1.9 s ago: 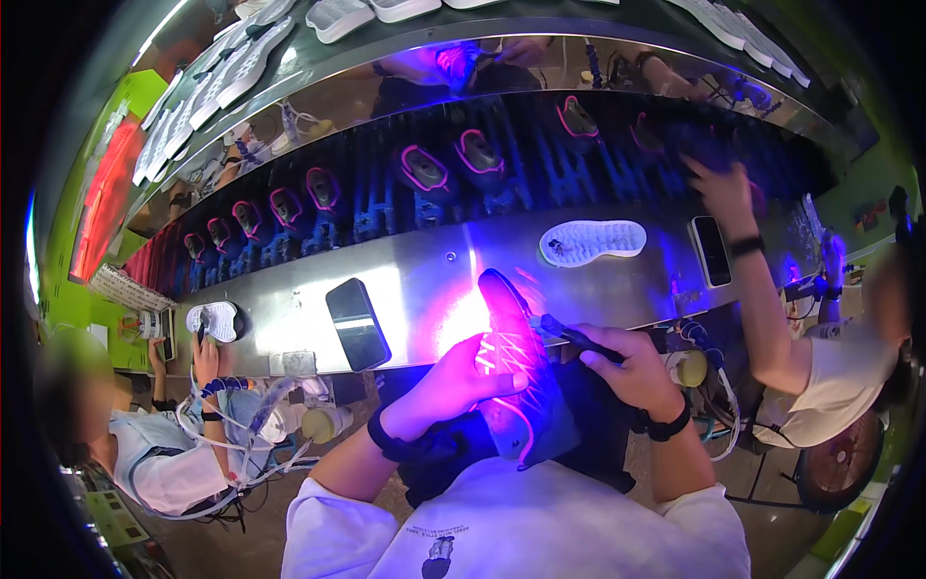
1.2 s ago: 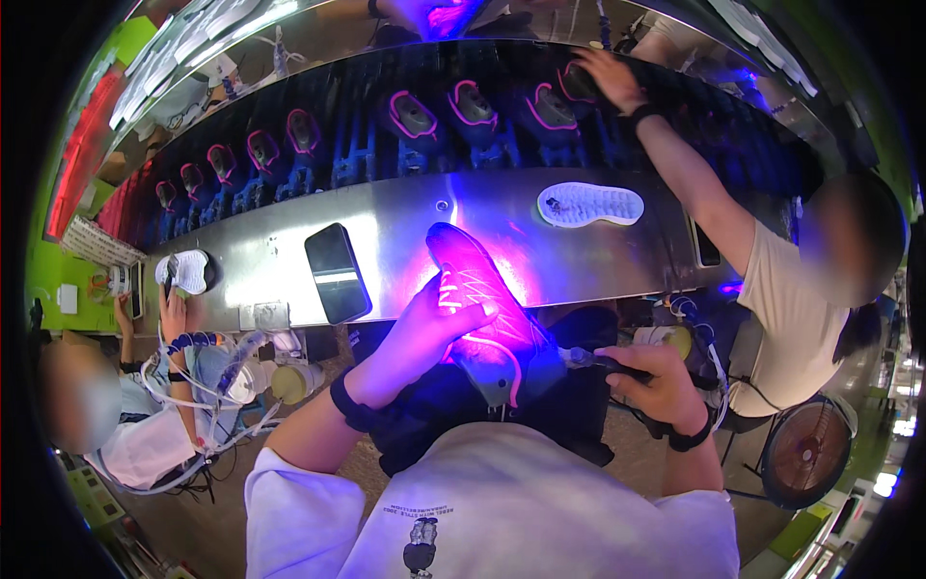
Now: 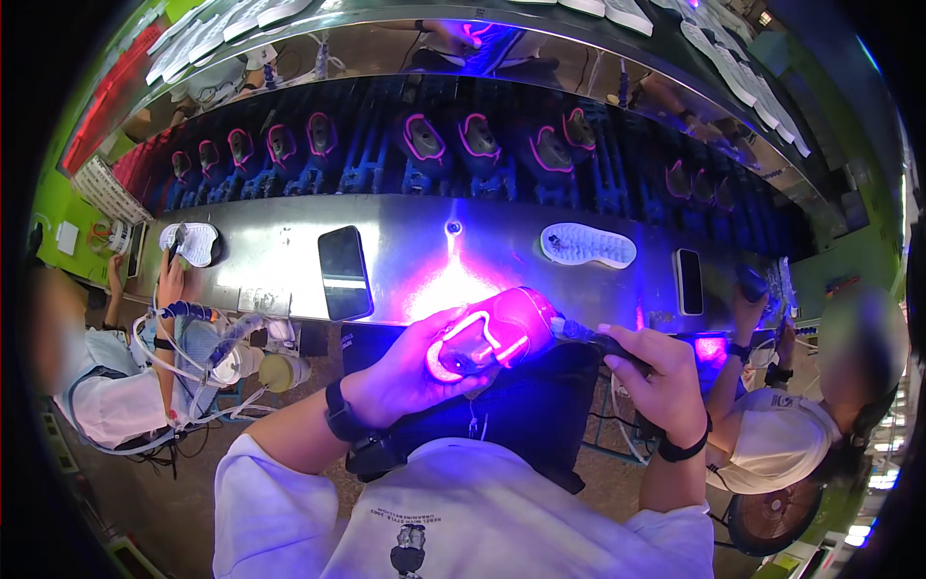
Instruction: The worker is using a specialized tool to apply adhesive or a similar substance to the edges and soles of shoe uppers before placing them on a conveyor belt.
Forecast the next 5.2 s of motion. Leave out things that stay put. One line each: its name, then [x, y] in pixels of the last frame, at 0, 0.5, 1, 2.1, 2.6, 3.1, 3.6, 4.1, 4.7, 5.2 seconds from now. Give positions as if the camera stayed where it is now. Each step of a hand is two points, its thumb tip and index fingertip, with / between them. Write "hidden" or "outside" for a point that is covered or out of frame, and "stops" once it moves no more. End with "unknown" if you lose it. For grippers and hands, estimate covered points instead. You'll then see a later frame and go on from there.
black adhesive brush with hose: [593, 339] [578, 324] [593, 334] [611, 289] [630, 314] [627, 313] [575, 315] [555, 330] [571, 383] [599, 391]
dark shoe upper with pink trim: [492, 336] [489, 326] [513, 335] [357, 125] stops
dark shoe upper with pink trim: [479, 139] [479, 139] [479, 139] [479, 139] [479, 139] [471, 161] [505, 320] [501, 354] [510, 353] [538, 349]
dark shoe upper with pink trim: [422, 140] [422, 140] [422, 140] [406, 132] stops
left hand: [457, 304]/[493, 317] [465, 313]/[526, 345] [490, 297]/[532, 309] [421, 129]/[391, 105] [428, 117]/[421, 96] [448, 131]/[455, 138] [520, 357]/[507, 290] [512, 413]/[513, 370] [513, 411]/[528, 367] [550, 398]/[558, 345]
right hand: [611, 362]/[604, 324] [591, 344]/[585, 307] [587, 350]/[586, 320] [609, 319]/[611, 301] [623, 337]/[627, 321] [620, 334]/[628, 307] [576, 330]/[578, 305] [557, 346]/[554, 324] [571, 398]/[565, 370] [596, 408]/[592, 378]

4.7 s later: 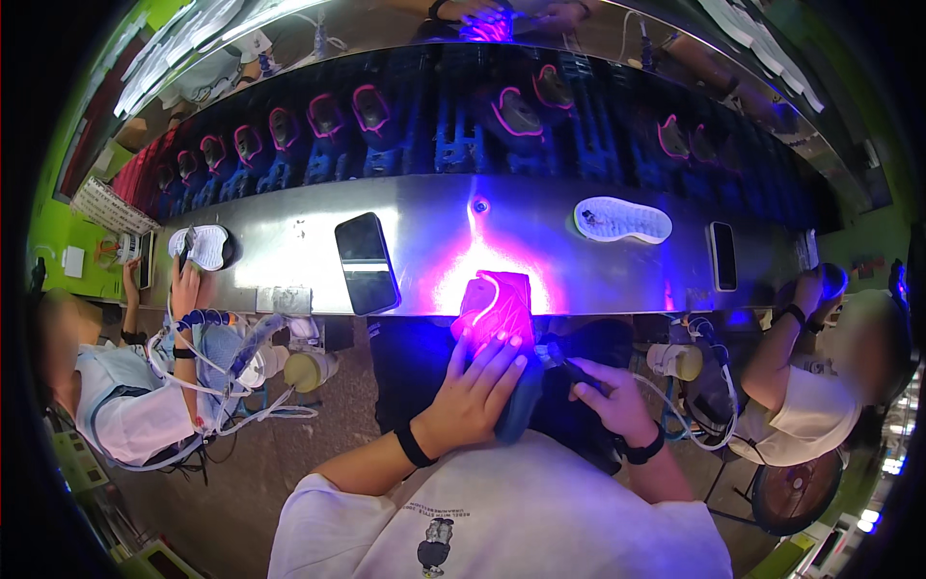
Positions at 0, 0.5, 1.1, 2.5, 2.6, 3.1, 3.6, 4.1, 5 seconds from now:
black adhesive brush with hose: [573, 371] [603, 380] [637, 390] [642, 290] [646, 291] [633, 307] [645, 357] [671, 347] [679, 301]
dark shoe upper with pink trim: [501, 345] [534, 342] [587, 316] [591, 304] [595, 309] [621, 312] [606, 310] [609, 303] [613, 303]
left hand: [510, 404]/[521, 358] [548, 390]/[552, 335] [609, 349]/[592, 278] [569, 374]/[566, 273] [578, 384]/[573, 278] [595, 328]/[572, 287] [570, 309]/[532, 276] [567, 286]/[561, 273] [551, 293]/[593, 315]
right hand: [574, 387]/[567, 357] [600, 399]/[595, 366] [627, 411]/[628, 374] [644, 312]/[637, 272] [646, 314]/[642, 273] [633, 325]/[631, 296] [650, 373]/[642, 345] [674, 367]/[672, 334] [686, 319]/[685, 286]

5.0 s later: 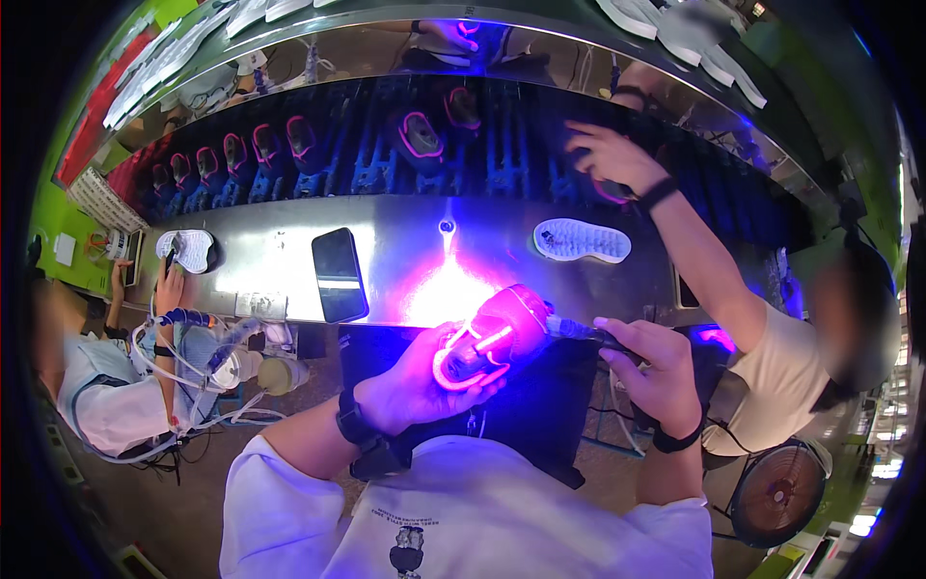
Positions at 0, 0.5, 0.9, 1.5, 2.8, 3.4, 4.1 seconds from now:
black adhesive brush with hose: [593, 334] [580, 348] [541, 310] [611, 310] [607, 310] [619, 319] [596, 301]
dark shoe upper with pink trim: [492, 339] [498, 339] [476, 274] [338, 143] stops
dark shoe upper with pink trim: [462, 109] [462, 109] [462, 109] [462, 109] [462, 109] [478, 158] [500, 228]
left hand: [459, 317]/[507, 342] [475, 314]/[526, 336] [461, 280]/[472, 240] [354, 133]/[341, 124] [443, 117]/[434, 105] [450, 112]/[437, 104] [496, 259]/[479, 215]
right hand: [604, 354]/[598, 318] [571, 363]/[573, 333] [536, 330]/[539, 294] [602, 332]/[604, 315] [600, 327]/[602, 313] [610, 335]/[614, 318] [591, 317]/[598, 290]

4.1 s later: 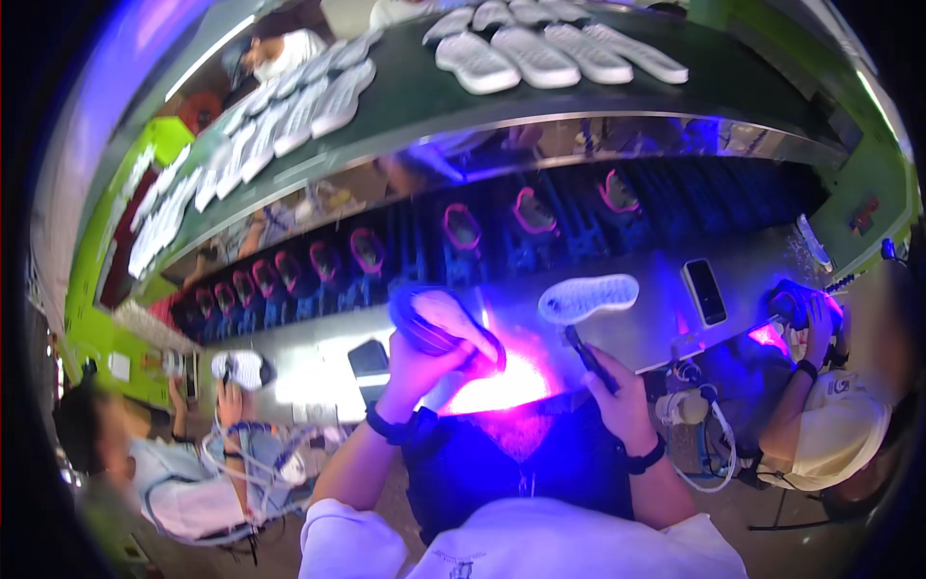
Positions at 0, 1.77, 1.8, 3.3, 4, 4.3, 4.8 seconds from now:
black adhesive brush with hose: [589, 359] [582, 450] [583, 451] [599, 369] [610, 380] [608, 379] [625, 422]
dark shoe upper with pink trim: [441, 327] [502, 421] [503, 421] [530, 357] [545, 402] [560, 403] [545, 401]
left hand: [466, 348]/[443, 309] [529, 466]/[525, 423] [532, 465]/[526, 421] [518, 397]/[512, 326] [559, 449]/[554, 377] [564, 415]/[560, 385] [540, 401]/[532, 374]
right hand: [587, 377]/[589, 347] [588, 464]/[579, 436] [589, 464]/[581, 437] [600, 388]/[593, 364] [616, 398]/[602, 366] [610, 399]/[605, 369] [630, 440]/[620, 415]

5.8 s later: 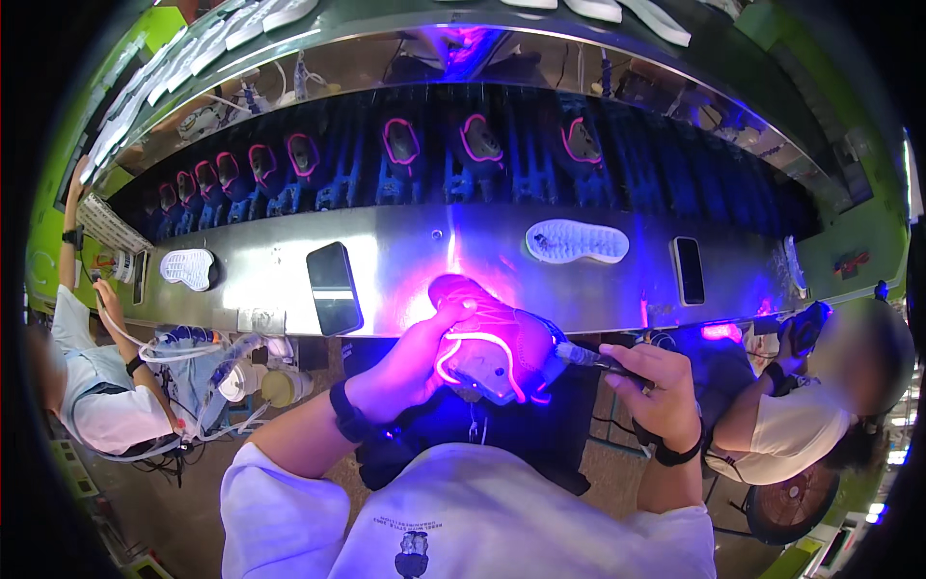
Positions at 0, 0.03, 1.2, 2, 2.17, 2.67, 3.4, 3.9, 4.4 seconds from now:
black adhesive brush with hose: [600, 360] [602, 358] [562, 335] [588, 270] [588, 270] [588, 270] [582, 275] [638, 255] [633, 253]
dark shoe upper with pink trim: [489, 342] [489, 342] [486, 354] [504, 363] [492, 362] [468, 335] [372, 180] hidden hidden
left hand: [465, 302]/[490, 309] [465, 303]/[493, 311] [453, 325]/[503, 337] [450, 328]/[495, 318] [440, 336]/[484, 320] [465, 376]/[446, 300] [379, 153]/[347, 148] [391, 106]/[380, 105] [520, 267]/[504, 226]
right hand: [608, 379]/[604, 345] [609, 377]/[604, 343] [569, 351]/[566, 319] [571, 422]/[592, 441] [564, 426]/[583, 442] [589, 417]/[607, 385] [583, 313]/[596, 273] [614, 274]/[617, 247] [615, 258]/[629, 236]

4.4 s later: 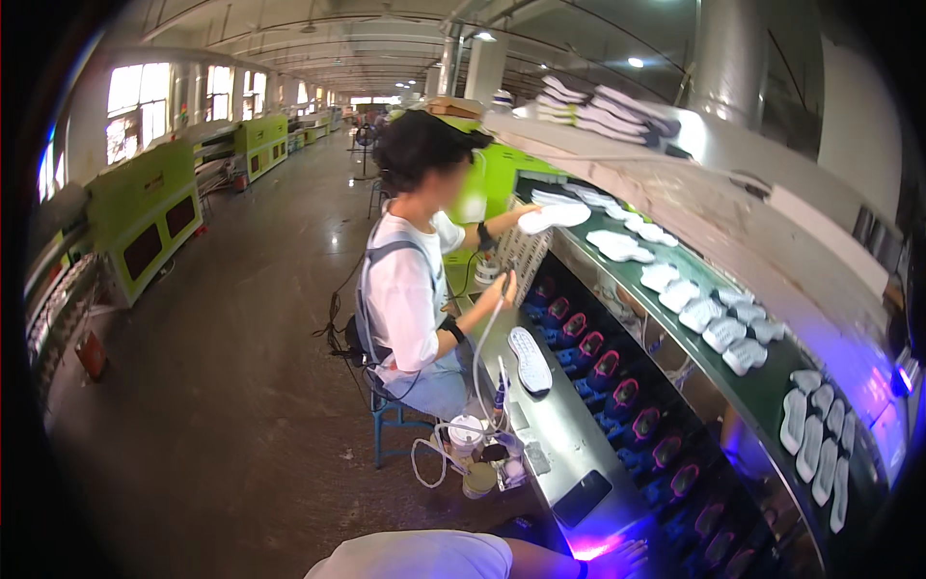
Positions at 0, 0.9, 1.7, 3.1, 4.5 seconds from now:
dark shoe upper with pink trim: hidden hidden [676, 517] outside outside
left hand: outside/[648, 565] [637, 552]/[638, 548] [700, 504]/[696, 501] outside outside

